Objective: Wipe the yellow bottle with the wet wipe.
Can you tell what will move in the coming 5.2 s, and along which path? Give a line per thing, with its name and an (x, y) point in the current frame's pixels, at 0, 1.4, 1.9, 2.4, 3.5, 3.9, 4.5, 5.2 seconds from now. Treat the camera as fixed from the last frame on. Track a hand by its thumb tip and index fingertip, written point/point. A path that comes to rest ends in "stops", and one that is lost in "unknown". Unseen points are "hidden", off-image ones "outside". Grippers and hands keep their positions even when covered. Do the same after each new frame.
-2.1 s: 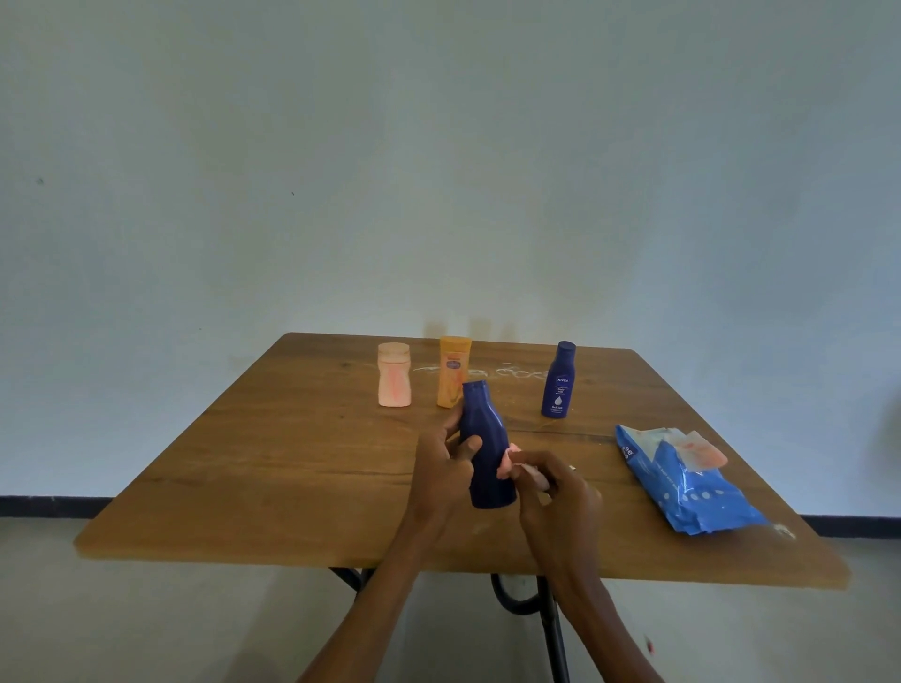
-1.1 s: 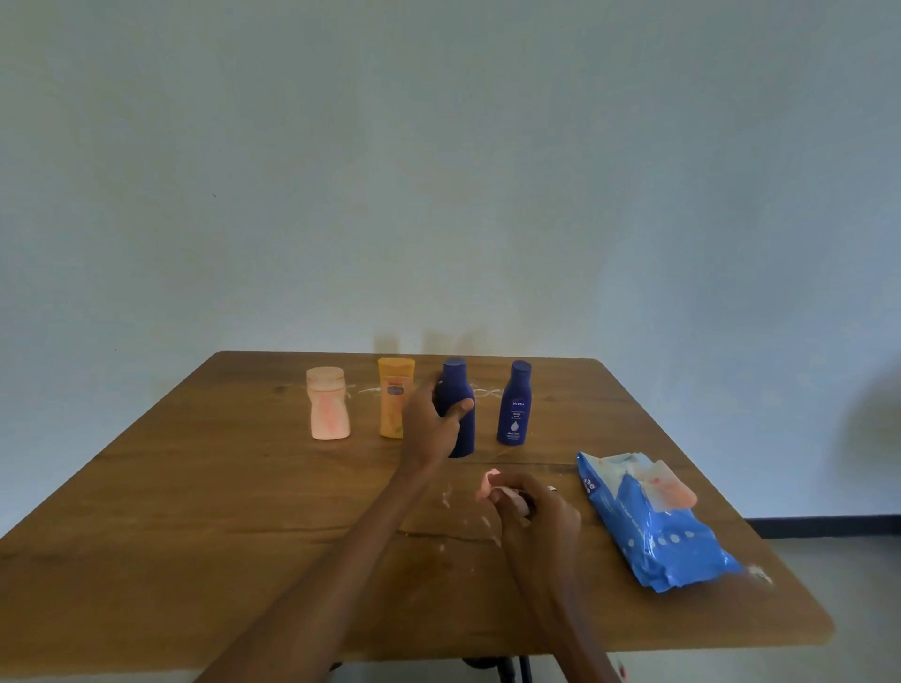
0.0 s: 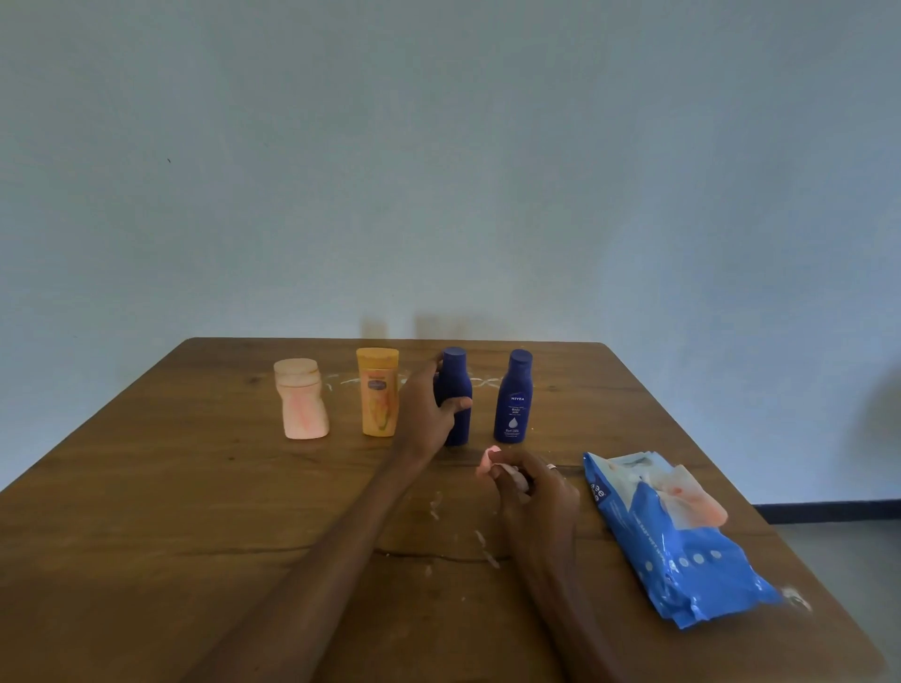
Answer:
yellow bottle: (379, 393) (380, 412) (381, 551) (387, 592) (380, 598) (385, 563) (381, 576) (378, 563)
pink-stained wet wipe: (491, 462) (492, 455) (424, 463) (401, 481) (358, 522) (318, 652) outside outside
left hand: (467, 399)/(445, 355) (393, 382)/(368, 362) (352, 519)/(390, 482) (368, 533)/(400, 512) (364, 531)/(395, 536) (344, 511)/(399, 502) (349, 531)/(397, 487) (343, 519)/(401, 477)
right hand: (491, 473)/(491, 458) (500, 462)/(499, 451) (420, 476)/(442, 440) (414, 495)/(422, 466) (359, 550)/(376, 511) (325, 671)/(319, 635) outside outside

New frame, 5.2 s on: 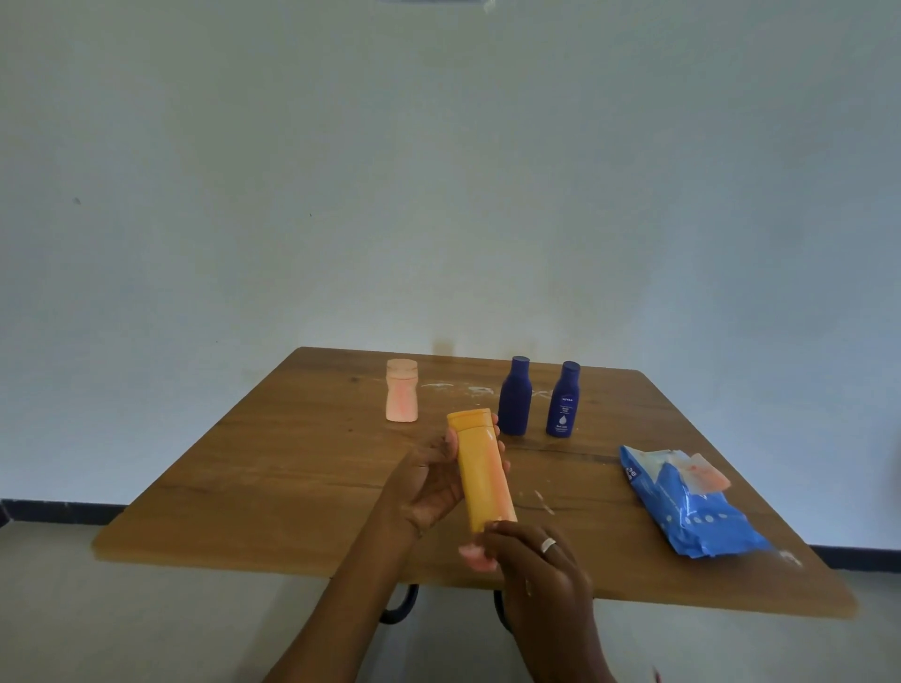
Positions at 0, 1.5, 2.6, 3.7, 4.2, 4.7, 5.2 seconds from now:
yellow bottle: (483, 475) (488, 477) (499, 499) (498, 505) (486, 493) (488, 477) (491, 464)
pink-stained wet wipe: (476, 556) (506, 521) (486, 466) (498, 466) (521, 518) (512, 475) (518, 526)
left hand: (472, 433)/(495, 426) (477, 431)/(499, 422) (491, 466)/(501, 463) (486, 467)/(501, 464) (473, 448)/(496, 432) (478, 433)/(497, 417) (477, 431)/(494, 412)
right hand: (485, 571)/(477, 545) (507, 536)/(514, 503) (486, 489)/(489, 451) (500, 479)/(509, 447) (519, 530)/(516, 505) (511, 476)/(513, 455) (517, 545)/(522, 513)

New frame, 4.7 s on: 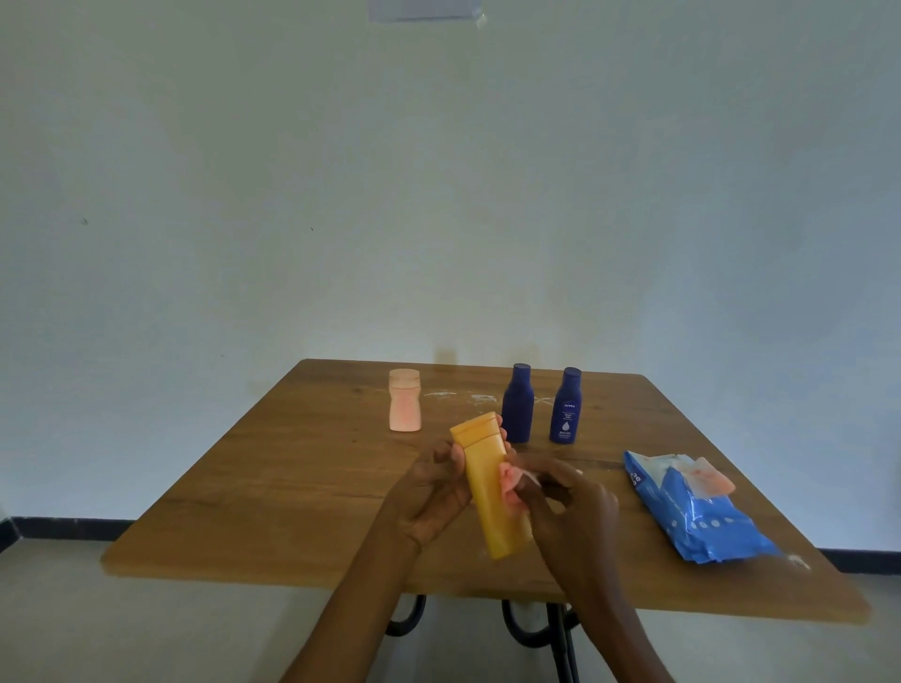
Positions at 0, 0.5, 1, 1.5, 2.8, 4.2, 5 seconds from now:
yellow bottle: (490, 486) (493, 472) (514, 502) (517, 500) (521, 506) (516, 520) (511, 516)
pink-stained wet wipe: (514, 483) (521, 534) (511, 487) (520, 526) (539, 480) (537, 484) (514, 479)
left hand: (479, 442)/(498, 426) (477, 439)/(495, 421) (502, 479)/(514, 460) (514, 472)/(519, 452) (545, 487)/(520, 453) (523, 471)/(522, 458) (514, 467)/(524, 452)
right hand: (513, 484)/(514, 463) (521, 554)/(525, 521) (511, 493)/(521, 465) (519, 524)/(524, 503) (544, 479)/(540, 465) (527, 513)/(546, 487) (504, 508)/(518, 478)

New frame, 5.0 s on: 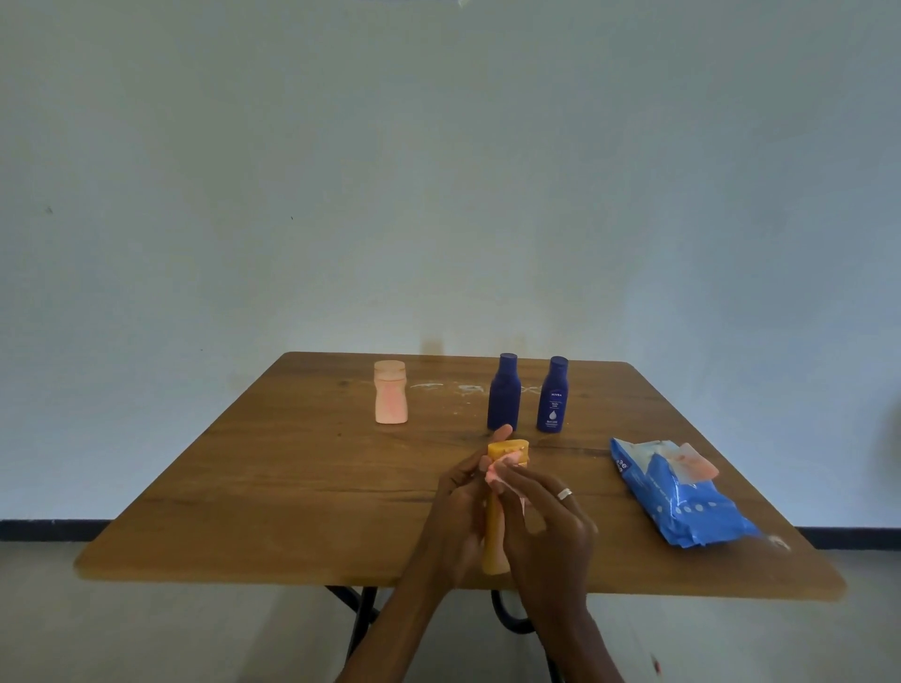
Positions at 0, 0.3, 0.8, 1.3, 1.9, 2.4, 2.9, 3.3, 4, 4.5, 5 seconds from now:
yellow bottle: (498, 507) (497, 497) (494, 488) (491, 482) (480, 488) (483, 499) (481, 498) (492, 509) (488, 508) (490, 515) (484, 515)
pink-stained wet wipe: (501, 470) (485, 521) (499, 518) (486, 513) (505, 533) (505, 538) (497, 533) (502, 489) (498, 495) (494, 483) (482, 491)
left hand: (500, 458)/(511, 443) (474, 454)/(498, 439) (466, 446)/(504, 447) (459, 440)/(493, 448) (446, 442)/(488, 447) (452, 450)/(493, 455) (451, 449)/(485, 443) (460, 455)/(511, 457) (457, 455)/(491, 451) (474, 457)/(494, 454) (464, 459)/(489, 452)
right hand: (492, 500)/(505, 468) (480, 549)/(488, 510) (484, 543)/(491, 505) (475, 536)/(481, 499) (499, 549)/(507, 524) (499, 552)/(506, 528) (494, 541)/(500, 519) (501, 502)/(509, 482) (498, 513)/(506, 490) (487, 494)/(503, 467) (476, 510)/(487, 482)

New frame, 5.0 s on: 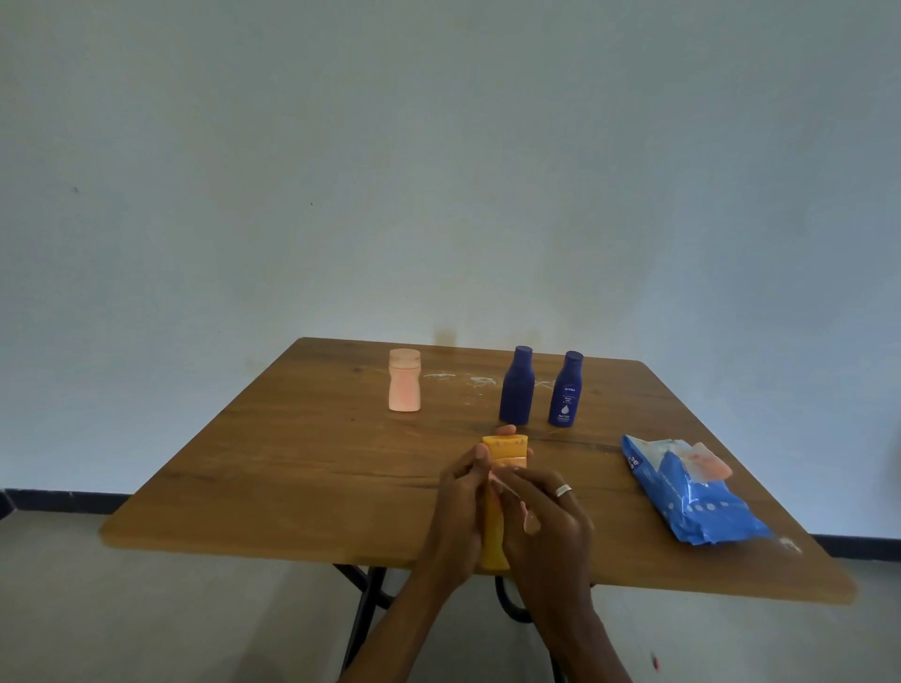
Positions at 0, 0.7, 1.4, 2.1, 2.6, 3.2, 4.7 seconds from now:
yellow bottle: (497, 503) (498, 496) (500, 484) (494, 484) (500, 489) (495, 479) (471, 419)
pink-stained wet wipe: (498, 479) (518, 470) (513, 482) (509, 528) (517, 470) (492, 553) (546, 458)
left hand: (480, 447)/(504, 442) (473, 437)/(496, 433) (468, 431)/(499, 424) (466, 432)/(495, 427) (463, 433)/(498, 435) (466, 433)/(485, 422) (475, 384)/(474, 380)
right hand: (492, 497)/(504, 470) (512, 489)/(526, 464) (512, 508)/(514, 479) (512, 563)/(508, 529) (516, 475)/(518, 456) (488, 571)/(484, 543) (550, 456)/(552, 444)

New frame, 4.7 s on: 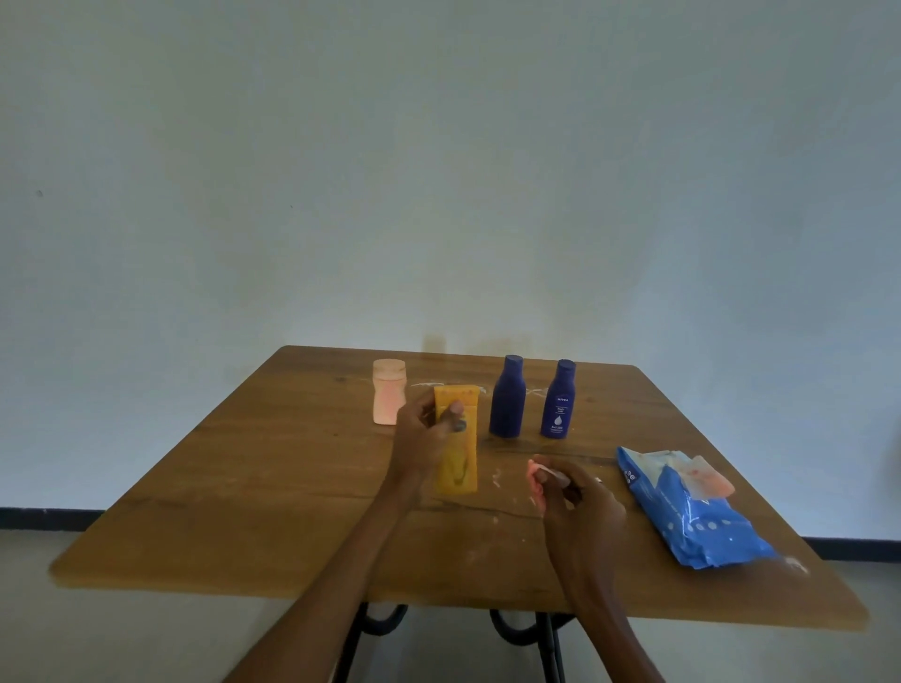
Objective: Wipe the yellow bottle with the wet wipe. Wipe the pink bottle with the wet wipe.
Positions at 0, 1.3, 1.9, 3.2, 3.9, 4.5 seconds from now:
yellow bottle: (456, 439) (458, 394) stops
pink bottle: (389, 391) (389, 391) (389, 391) (390, 388) (459, 489) (460, 491)
pink-stained wet wipe: (538, 480) (512, 430) (510, 432) (517, 433) (477, 482) (470, 465)
left hand: (460, 400)/(460, 397) (460, 384)/(446, 366) (458, 375)/(435, 347) (412, 388)/(382, 379) (466, 497)/(477, 480) (460, 484)/(468, 481)
right hand: (541, 477)/(543, 465) (513, 431)/(514, 411) (513, 433)/(512, 414) (517, 431)/(518, 414) (479, 480)/(477, 468) (469, 480)/(472, 454)

